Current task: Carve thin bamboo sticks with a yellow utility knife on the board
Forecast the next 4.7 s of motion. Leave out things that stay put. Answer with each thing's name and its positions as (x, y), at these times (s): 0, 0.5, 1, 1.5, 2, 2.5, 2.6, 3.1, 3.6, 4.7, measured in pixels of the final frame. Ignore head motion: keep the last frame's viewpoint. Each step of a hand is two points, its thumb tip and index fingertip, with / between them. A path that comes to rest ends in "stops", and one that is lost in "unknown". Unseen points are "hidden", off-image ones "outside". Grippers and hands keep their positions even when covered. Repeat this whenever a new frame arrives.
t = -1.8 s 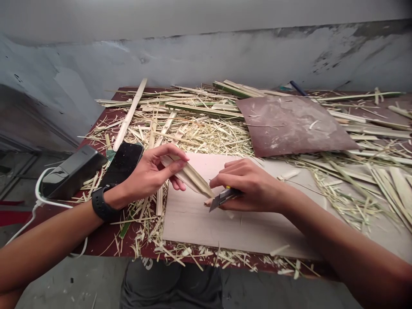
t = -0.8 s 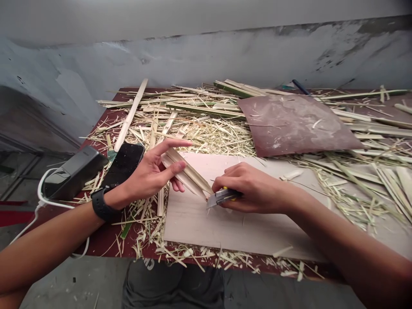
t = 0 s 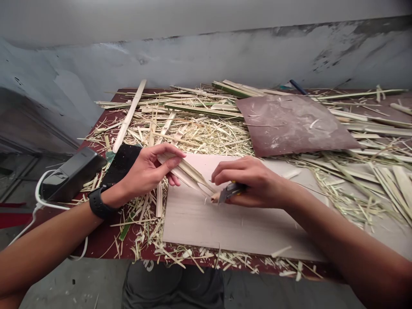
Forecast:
yellow utility knife: (230, 191) (216, 200) (219, 188) (225, 175) (239, 197) (236, 175) (221, 168) (209, 182) stops
tapered bamboo stick: (190, 170) (185, 164) (185, 159) (193, 157) (199, 179) (195, 169) stops
tapered bamboo stick: (187, 179) (183, 173) (183, 167) (185, 171) (194, 191) stops
left hand: (184, 160)/(184, 158) (179, 152)/(179, 152) (178, 150)/(178, 136) (180, 158)/(177, 161) (193, 181)/(195, 181) (193, 174)/(186, 184) (193, 174)/(187, 185) (197, 176)/(187, 189) stops
right hand: (216, 196)/(220, 190) (211, 195)/(203, 189) (214, 187)/(210, 182) (217, 172)/(224, 171) (213, 199)/(222, 191) (218, 170)/(225, 166) (212, 178)/(210, 164) (207, 186)/(209, 181) (205, 189)/(212, 183) (204, 188)/(215, 184)

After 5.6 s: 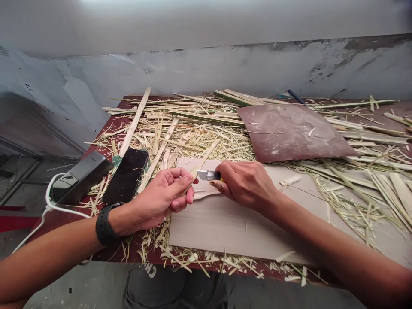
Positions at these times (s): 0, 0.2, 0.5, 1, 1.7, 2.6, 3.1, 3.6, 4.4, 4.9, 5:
yellow utility knife: (214, 175) (213, 174) (212, 175) (219, 174) (216, 197) (224, 179) (229, 180) (232, 181) (239, 175) stops
tapered bamboo stick: (196, 171) (194, 171) (193, 172) (194, 173) (185, 169) (198, 177) (200, 178) (200, 177) (199, 170) stops
tapered bamboo stick: (200, 196) (200, 196) (200, 196) (200, 196) (188, 196) (197, 183) (198, 181) (198, 182) (197, 174) stops
left hand: (199, 173)/(192, 186) (198, 171)/(193, 184) (199, 171)/(193, 184) (197, 174)/(192, 186) (182, 176)/(185, 163) (195, 183)/(195, 184) (188, 179)/(193, 182) (189, 180)/(197, 173) (185, 176)/(192, 161) (185, 175)/(191, 166) (185, 174)/(191, 166)
right hand: (210, 181)/(220, 178) (209, 180)/(220, 177) (207, 179)/(217, 178) (213, 179)/(222, 178) (218, 190)/(212, 190) (218, 176)/(215, 175) (221, 176)/(214, 174) (225, 176)/(216, 175) (229, 170)/(220, 170) stops

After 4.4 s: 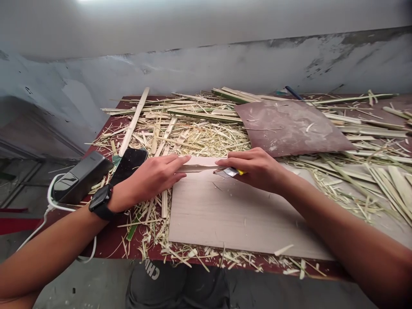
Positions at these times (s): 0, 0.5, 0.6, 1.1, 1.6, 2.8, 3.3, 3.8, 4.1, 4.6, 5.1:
yellow utility knife: (236, 172) (236, 170) (236, 170) (236, 169) (238, 166) (230, 169) (232, 166) (232, 166) (232, 166) (230, 171) (236, 163)
left hand: (184, 174)/(190, 158) (184, 172)/(189, 164) (184, 172)/(189, 163) (183, 172)/(189, 164) (182, 171)/(188, 161) (182, 170)/(188, 164) (181, 168)/(187, 158) (182, 166)/(184, 167) (181, 166)/(182, 168) (184, 170)/(183, 173) (183, 168)/(180, 171)
right hand: (226, 167)/(218, 167) (226, 167)/(217, 165) (225, 168)/(217, 165) (226, 167)/(219, 166) (224, 167)/(223, 167) (225, 168)/(217, 169) (224, 166)/(220, 168) (223, 166)/(221, 168) (222, 168)/(222, 168) (221, 172)/(219, 171) (221, 170)/(228, 167)

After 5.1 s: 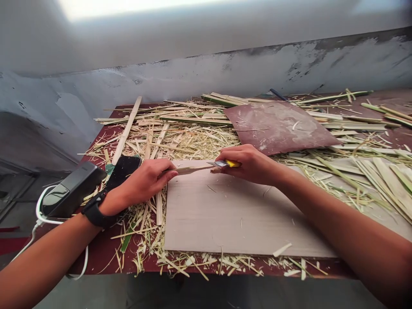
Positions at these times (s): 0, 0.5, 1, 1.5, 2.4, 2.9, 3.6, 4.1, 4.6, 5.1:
yellow utility knife: (228, 164) (227, 165) (227, 166) (226, 164) (235, 145) (241, 162) (216, 171) (216, 182) (220, 193) (214, 197)
tapered bamboo stick: (189, 169) (189, 170) (188, 170) (188, 169) (191, 159) (202, 173) (196, 174) (201, 178) (200, 178) (198, 185)
tapered bamboo stick: (188, 173) (187, 172) (187, 172) (187, 172) (185, 182) (191, 183) (197, 185) (196, 180) (197, 187) (192, 190)
left hand: (176, 172)/(173, 176) (176, 172)/(173, 176) (176, 172)/(173, 175) (175, 171)/(174, 175) (177, 182)/(178, 150) (176, 172)/(179, 163) (179, 185)/(185, 183) (186, 199)/(198, 192) (188, 206)/(195, 188) (186, 207)/(194, 192)
right hand: (213, 172)/(220, 169) (214, 171)/(219, 170) (214, 170)/(219, 170) (216, 168)/(220, 168) (222, 144)/(240, 150) (233, 165)/(255, 169) (217, 172)/(222, 176) (217, 180)/(204, 179) (214, 192)/(209, 191) (215, 195)/(198, 187)

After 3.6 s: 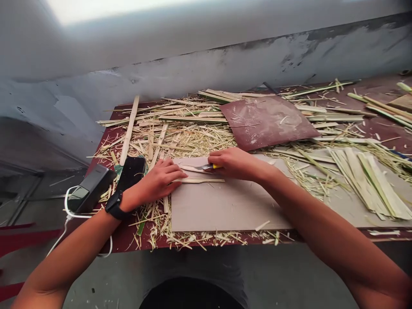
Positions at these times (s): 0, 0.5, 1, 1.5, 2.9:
yellow utility knife: (212, 167) (212, 176) (215, 185) (211, 189) (216, 188)
tapered bamboo stick: (196, 170) (199, 173) (199, 174) (198, 180) (199, 184)
left hand: (182, 181)/(187, 179) (188, 192)/(198, 186) (190, 198)/(195, 182) (188, 198)/(194, 185) (187, 198)/(196, 187)
right hand: (213, 168)/(218, 170) (214, 174)/(203, 174) (211, 185)/(207, 184) (212, 187)/(197, 182) (216, 187)/(199, 182)

